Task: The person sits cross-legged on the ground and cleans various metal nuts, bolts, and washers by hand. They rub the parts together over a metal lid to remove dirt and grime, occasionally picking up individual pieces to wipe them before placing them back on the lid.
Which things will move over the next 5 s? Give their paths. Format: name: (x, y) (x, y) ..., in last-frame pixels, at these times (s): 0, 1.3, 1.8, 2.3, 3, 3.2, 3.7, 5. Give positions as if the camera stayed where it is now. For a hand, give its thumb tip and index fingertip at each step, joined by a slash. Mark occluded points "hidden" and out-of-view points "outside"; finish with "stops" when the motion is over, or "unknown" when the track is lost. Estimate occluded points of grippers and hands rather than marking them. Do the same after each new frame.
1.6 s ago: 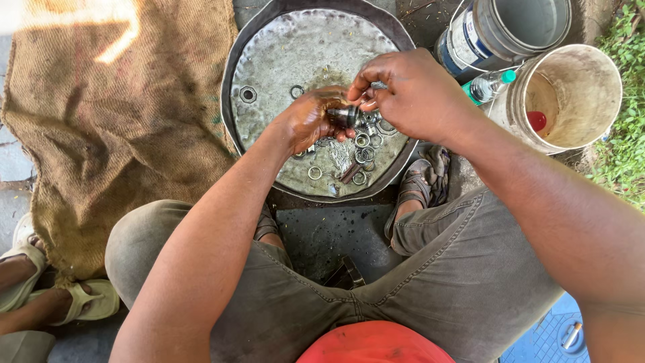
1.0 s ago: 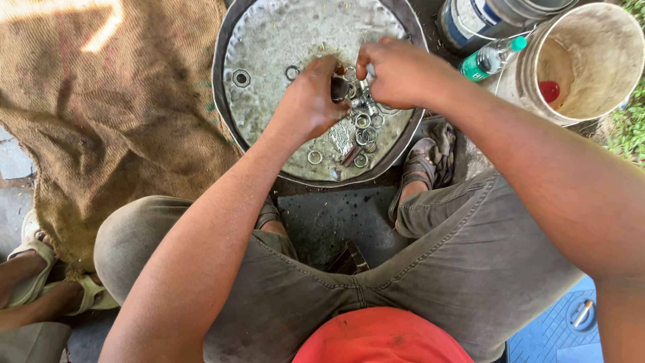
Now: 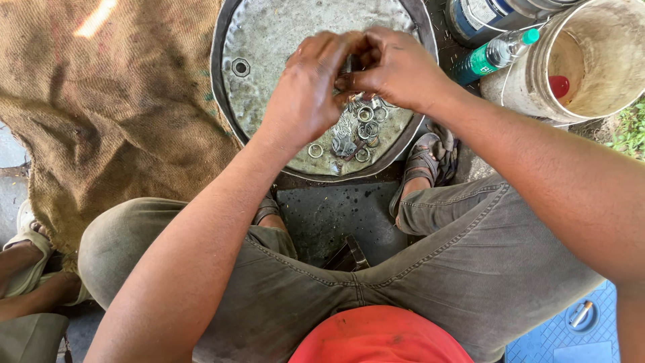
steel bearing cup: (348, 69) hidden hidden hidden hidden hidden (205, 166) (205, 166)
steel bearing cup: (365, 115) (365, 115) (365, 115) (365, 115) (372, 143) (371, 134) (350, 90) (296, 113)
small grey rag: (344, 146) (344, 146) (344, 146) (344, 146) (344, 146) (344, 146) (344, 146) (347, 90)
right hand: (347, 83)/(353, 60) (230, 115)/(223, 96) (208, 169)/(209, 159) (301, 140)/(300, 134) (373, 138)/(375, 135) (371, 131)/(372, 132) (359, 79)/(361, 88) (346, 98)/(350, 86)

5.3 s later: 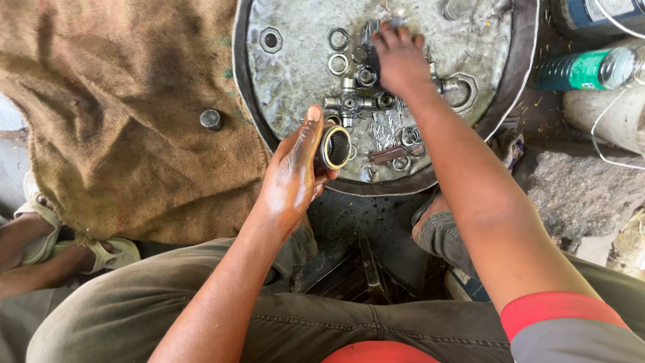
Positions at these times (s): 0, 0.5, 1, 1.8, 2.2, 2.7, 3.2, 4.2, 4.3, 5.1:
steel bearing cup: (334, 147) (338, 146) (347, 150) (394, 215) (414, 214) (410, 191) (415, 196) (420, 196) (424, 202) (420, 196)
small grey rag: (375, 54) (367, 54) (401, 63) (438, 247) (450, 198) (446, 205) (450, 210) stops
left hand: (315, 109)/(341, 147) (316, 108)/(343, 147) (329, 105)/(348, 149) (386, 162)/(403, 201) (415, 179)/(412, 177) (423, 190)/(408, 159) (421, 166)/(425, 162) (435, 207)/(421, 166) (439, 213)/(429, 173) (428, 202)/(418, 163)
right hand: (394, 67)/(379, 35) (395, 60)/(376, 40) (394, 75)/(393, 58) (429, 261)/(441, 249) (458, 207)/(464, 173) (433, 225)/(437, 186) (429, 224)/(445, 196) (454, 208)/(464, 189) (450, 219)/(456, 195) (434, 220)/(446, 211)

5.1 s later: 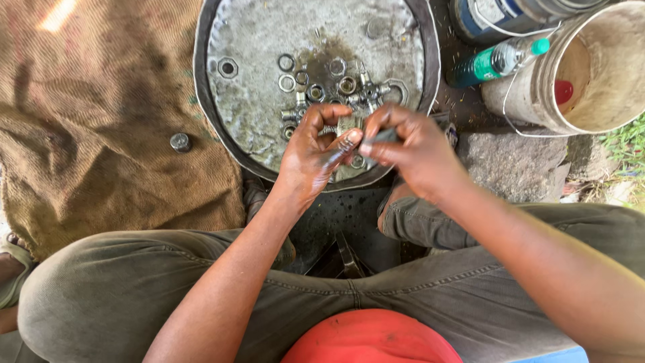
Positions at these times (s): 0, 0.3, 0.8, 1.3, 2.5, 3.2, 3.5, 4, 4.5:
steel bearing cup: (349, 128) (351, 127) (360, 121) (364, 120) (362, 123) (363, 122) (360, 134) (360, 131) (355, 130)
small grey rag: (379, 140) (379, 155) (388, 149) (392, 142) (381, 154) (390, 138) (382, 158) stops
left hand: (358, 135)/(349, 114) (352, 124)/(350, 112) (355, 121)/(362, 116) (366, 132)/(366, 105) (358, 123)/(361, 123) (371, 130)/(362, 116) (352, 119)/(361, 123) (351, 121)/(359, 121) (343, 114)/(357, 130)
right hand: (367, 152)/(372, 142) (371, 158)/(373, 150) (371, 153)/(378, 148) (374, 147)/(383, 139) (371, 156)/(377, 151) (373, 140)/(386, 134) (371, 158)/(374, 154) stops

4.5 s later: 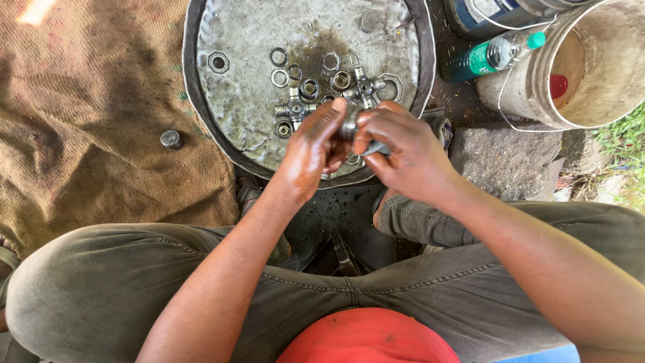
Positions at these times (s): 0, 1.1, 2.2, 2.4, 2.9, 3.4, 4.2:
steel bearing cup: (350, 122) (337, 131) (344, 137) (343, 138) (337, 129) (341, 136) (333, 134)
small grey rag: (375, 148) (355, 136) (372, 122) (369, 140) (361, 140) (365, 140) (356, 136)
left hand: (337, 105)/(352, 122) (322, 105)/(338, 138) (327, 111)/(345, 142) (328, 115)/(346, 140) (319, 106)/(337, 138) (330, 113)/(342, 141) (316, 110)/(336, 133)
right hand: (366, 151)/(366, 144) (371, 161)/(345, 132) (367, 135)/(372, 115) (358, 145)/(360, 133) (369, 145)/(350, 127) (358, 148)/(355, 138) (361, 166)/(344, 136)

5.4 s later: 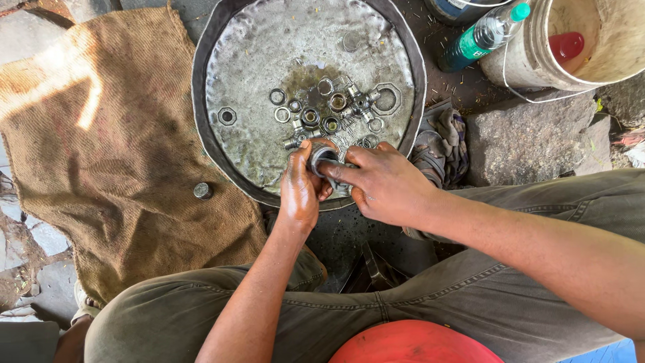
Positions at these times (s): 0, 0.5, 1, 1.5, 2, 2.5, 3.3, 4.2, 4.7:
steel bearing cup: (324, 161) (321, 157) (325, 159) (325, 159) (324, 156) (325, 158) (328, 152) (336, 157) (335, 144)
small grey rag: (341, 171) (338, 177) (344, 159) (344, 164) (345, 154) (346, 154) (341, 179) (354, 152) (350, 159)
left hand: (301, 141)/(329, 149) (298, 140)/(325, 146) (303, 141)/(330, 153) (304, 140)/(330, 151) (304, 139)/(331, 147) (304, 139)/(330, 148) (303, 138)/(330, 140) (325, 152)/(335, 133) (325, 143)/(336, 132)
right hand: (358, 189)/(327, 167) (355, 187)/(323, 164) (362, 177)/(332, 160) (361, 183)/(327, 165) (364, 174)/(331, 158) (362, 178)/(332, 163) (359, 190)/(332, 153) (344, 160)/(340, 161) (351, 167)/(344, 152)

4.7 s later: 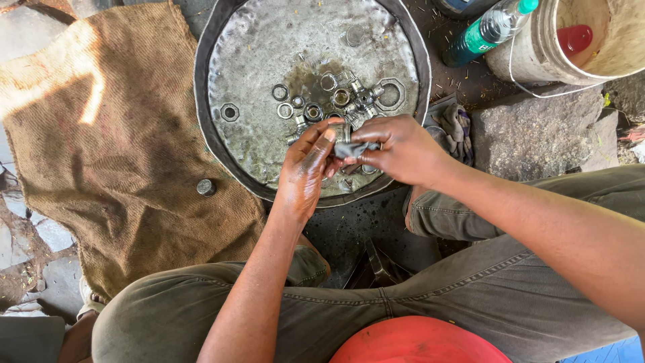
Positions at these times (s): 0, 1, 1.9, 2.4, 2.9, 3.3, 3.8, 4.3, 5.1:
steel bearing cup: (340, 134) (341, 140) (352, 150) (353, 148) (352, 148) (351, 147) (357, 151) stops
small grey rag: (355, 150) (377, 109) (371, 133) (368, 156) (376, 133) (375, 131) (369, 159) (376, 155) (373, 147)
left hand: (329, 133)/(341, 123) (334, 148)/(339, 122) (337, 147)/(352, 130) (347, 148)/(356, 128) (345, 149)/(355, 129) (345, 151)/(354, 127) (342, 132)/(362, 144) (348, 140)/(362, 131) (349, 144)/(359, 130)
right hand: (356, 158)/(349, 143) (367, 125)/(363, 100) (362, 143)/(363, 126) (365, 142)/(366, 138) (365, 145)/(370, 126) (365, 144)/(372, 125) (375, 162)/(366, 142) (366, 155)/(373, 139) (361, 146)/(367, 136)

